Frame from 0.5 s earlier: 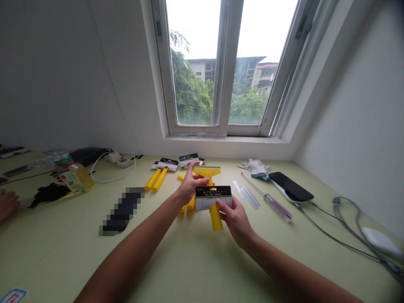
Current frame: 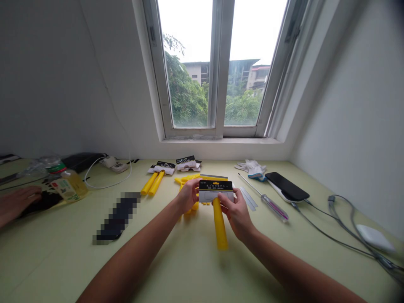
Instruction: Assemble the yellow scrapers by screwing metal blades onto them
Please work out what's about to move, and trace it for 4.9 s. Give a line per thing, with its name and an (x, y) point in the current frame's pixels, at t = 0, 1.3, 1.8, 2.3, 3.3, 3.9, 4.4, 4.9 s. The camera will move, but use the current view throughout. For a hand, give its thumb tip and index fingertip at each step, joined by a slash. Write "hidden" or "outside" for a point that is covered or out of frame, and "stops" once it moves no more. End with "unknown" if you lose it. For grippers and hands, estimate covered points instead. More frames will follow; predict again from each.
assembled yellow scraper: (218, 215) (172, 184) (153, 179) stops
black and white packaging card: (216, 191) (175, 160) (163, 164) stops
yellow scraper handle: hidden (182, 193) (182, 193) (182, 193) (182, 193) (182, 193) (175, 199) (161, 192)
left hand: (202, 177)/(209, 180) (169, 156)/(169, 158) (160, 156)/(157, 155) (158, 162)/(155, 161) unknown
right hand: (222, 194)/(226, 187) (214, 202)/(215, 207) (208, 221)/(209, 226) (208, 223)/(208, 227) (211, 198)/(210, 189) (216, 184)/(212, 185) (247, 189)/(246, 190) (243, 189)/(245, 188)

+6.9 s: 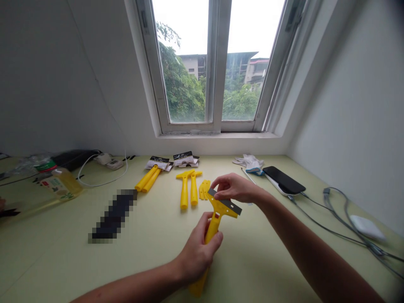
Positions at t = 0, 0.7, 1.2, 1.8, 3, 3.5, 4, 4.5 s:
yellow scraper handle: (208, 242) (212, 250) (211, 251) (193, 251) (179, 261) (190, 251) (197, 243) (193, 235)
metal scraper blade: (225, 201) (220, 207) (210, 211) (208, 213) (205, 214) (204, 203) (205, 197) (202, 196)
yellow blade clamp plate: (207, 189) (207, 189) (207, 189) (207, 189) (208, 201) (213, 189) (218, 190) (214, 184)
left hand: (223, 233)/(221, 222) (212, 211)/(214, 210) (213, 210)/(213, 207) (209, 210)/(205, 213) (207, 212)/(205, 213) (207, 202)/(204, 202) (206, 198)/(204, 197) (204, 196)/(200, 193)
right hand: (215, 198)/(212, 193) (209, 205)/(209, 203) (206, 199)/(208, 204) (206, 194)/(208, 181) (212, 210)/(208, 202) (218, 185)/(214, 187) (215, 185)/(212, 184) (217, 179)/(219, 174)

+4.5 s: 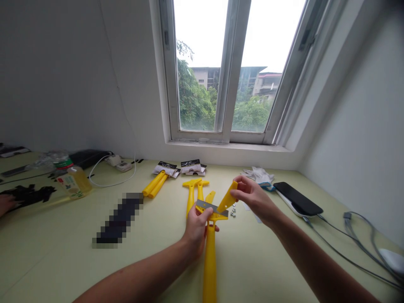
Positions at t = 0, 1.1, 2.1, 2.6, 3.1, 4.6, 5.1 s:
yellow scraper handle: (210, 252) (205, 258) (205, 263) (205, 264) (203, 269) (203, 261) (204, 260)
metal scraper blade: (211, 208) (214, 212) (213, 212) (214, 213) (218, 216) (223, 213) (225, 214)
yellow blade clamp plate: (228, 197) (216, 211) (217, 221) (216, 219) (220, 222) (225, 219) (228, 220)
left hand: (213, 208)/(209, 205) (214, 209)/(201, 196) (211, 212)/(201, 199) (213, 211)/(201, 198) (214, 213)/(202, 197) (223, 216)/(221, 213) (227, 219)/(224, 217)
right hand: (230, 191)/(231, 186) (221, 210)/(222, 211) (217, 214)/(217, 216) (216, 214)/(220, 217) (216, 211)/(217, 216) (220, 210)/(216, 211) (223, 211)/(222, 215)

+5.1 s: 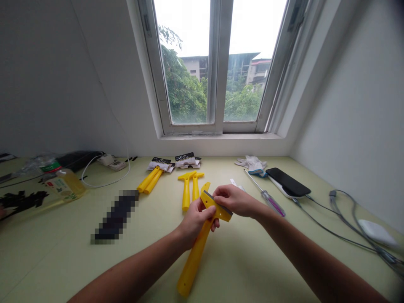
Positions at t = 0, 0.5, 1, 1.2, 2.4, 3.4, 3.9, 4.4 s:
metal scraper blade: (217, 202) (217, 205) (220, 203) (219, 205) (223, 208) (221, 208) stops
yellow blade clamp plate: (216, 207) (217, 211) (219, 208) (218, 209) (222, 213) stops
left hand: (218, 207)/(216, 205) (218, 208)/(217, 207) (219, 215)/(217, 206) (219, 212)/(217, 207) (220, 212)/(210, 196) (220, 215)/(210, 211) (219, 215)/(210, 213) (219, 216)/(211, 215)
right hand: (215, 200)/(215, 203) (216, 202)/(216, 204) (216, 202)/(217, 205) (215, 203)/(216, 205) (220, 206)/(221, 207) stops

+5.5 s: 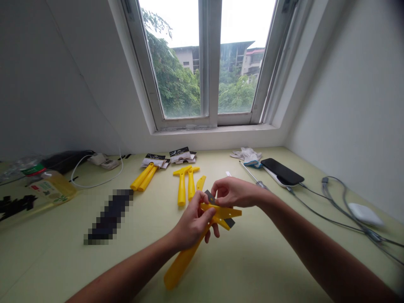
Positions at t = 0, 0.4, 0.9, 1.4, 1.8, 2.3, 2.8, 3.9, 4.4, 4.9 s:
yellow scraper handle: (191, 246) (189, 244) (189, 239) (192, 242) (191, 236) (192, 234) (192, 237) (192, 242) stops
metal scraper blade: (219, 208) (219, 208) (213, 200) (207, 198) (203, 192) (200, 189) (201, 192) (204, 196) stops
yellow blade clamp plate: (222, 211) (222, 210) (211, 203) (210, 204) (218, 187) (217, 178) (213, 185) (211, 192) stops
left hand: (215, 207)/(209, 206) (215, 205)/(208, 205) (209, 198)/(203, 195) (203, 194)/(205, 195) (201, 189)/(201, 194) (199, 187)/(200, 193) (205, 192)/(204, 196) (206, 194)/(204, 196) (204, 196)/(203, 196) (203, 197)/(204, 197)
right hand: (216, 203)/(214, 201) (215, 203)/(214, 193) (214, 200)/(216, 199) (212, 201)/(214, 198) (226, 184)/(221, 181) (212, 190)/(222, 189) (210, 196)/(222, 196) (209, 192)/(208, 191) (210, 194)/(207, 192) (209, 196)/(206, 192)

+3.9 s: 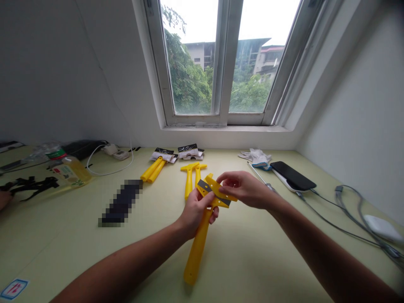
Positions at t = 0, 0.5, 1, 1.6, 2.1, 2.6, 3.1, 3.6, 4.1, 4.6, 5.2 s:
metal scraper blade: (214, 193) (214, 193) (216, 195) (217, 196) (217, 198) (218, 200) (217, 195) (216, 192) (218, 195) (219, 194) (222, 196)
yellow blade clamp plate: (220, 189) (220, 191) (219, 190) (220, 191) (220, 193) (220, 197) (219, 202) (216, 199) (217, 200) (217, 199) (220, 201)
left hand: (216, 190)/(213, 192) (214, 193)/(212, 192) (213, 193)/(213, 193) (214, 192)/(217, 193) (213, 192)/(217, 194) (217, 194)/(217, 197) (216, 193)/(215, 198) (213, 191)/(213, 196) (215, 193)/(215, 196) (219, 195)/(216, 195) (224, 200)/(219, 199)
right hand: (219, 189)/(217, 188) (219, 191)/(216, 188) (219, 192)/(215, 189) (220, 192)/(215, 187) (219, 192)/(214, 189) (217, 196)/(218, 194) (216, 200)/(219, 196) (214, 203)/(213, 192) (216, 193)/(216, 195) (216, 191)/(217, 195) (220, 195)/(220, 197)

